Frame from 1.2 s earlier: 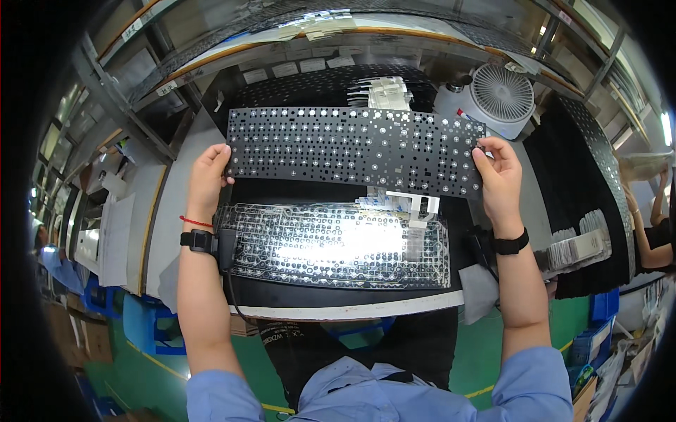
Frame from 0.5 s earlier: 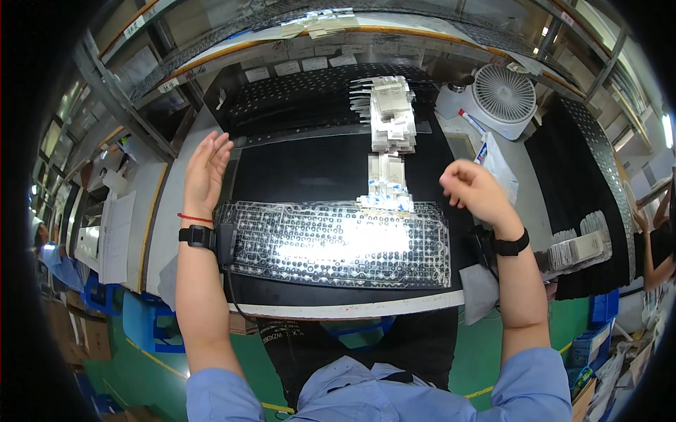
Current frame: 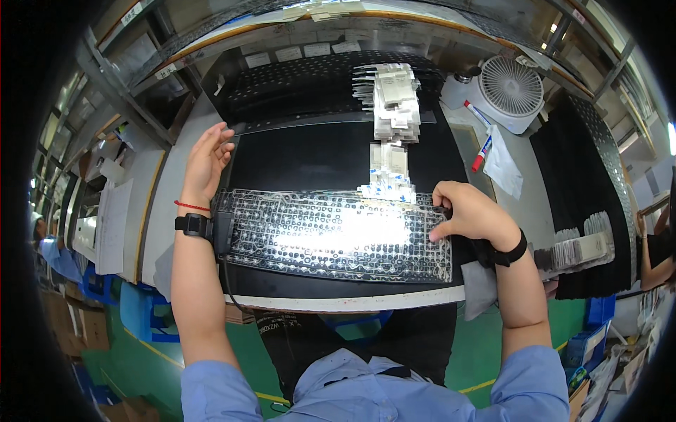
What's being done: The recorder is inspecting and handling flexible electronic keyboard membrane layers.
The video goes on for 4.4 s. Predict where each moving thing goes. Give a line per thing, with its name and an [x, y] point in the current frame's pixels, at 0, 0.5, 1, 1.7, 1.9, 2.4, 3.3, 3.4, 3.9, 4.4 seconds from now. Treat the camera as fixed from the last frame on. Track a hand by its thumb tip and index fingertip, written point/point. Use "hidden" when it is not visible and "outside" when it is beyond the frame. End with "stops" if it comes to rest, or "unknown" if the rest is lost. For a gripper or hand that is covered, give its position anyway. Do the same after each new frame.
black-backed keyboard membrane sheet: [336, 235] [351, 200] [339, 210] [339, 213] [356, 166] [358, 162] [358, 117] [356, 140] [358, 117] [327, 80]
left hand: [216, 129]/[225, 124] [225, 130]/[239, 132] [289, 167]/[290, 149] [274, 139]/[285, 142] [222, 130]/[230, 123] [240, 134]/[254, 137] [210, 126]/[222, 131] [210, 124]/[222, 125] [221, 128]/[227, 133] [213, 127]/[222, 120]
right hand: [435, 236]/[440, 203] [453, 167]/[446, 161] [435, 178]/[428, 165] [443, 175]/[437, 161] [469, 150]/[465, 138] [472, 146]/[468, 134] [502, 136]/[492, 137] [506, 136]/[496, 135] [493, 141]/[495, 124] [437, 198]/[443, 195]

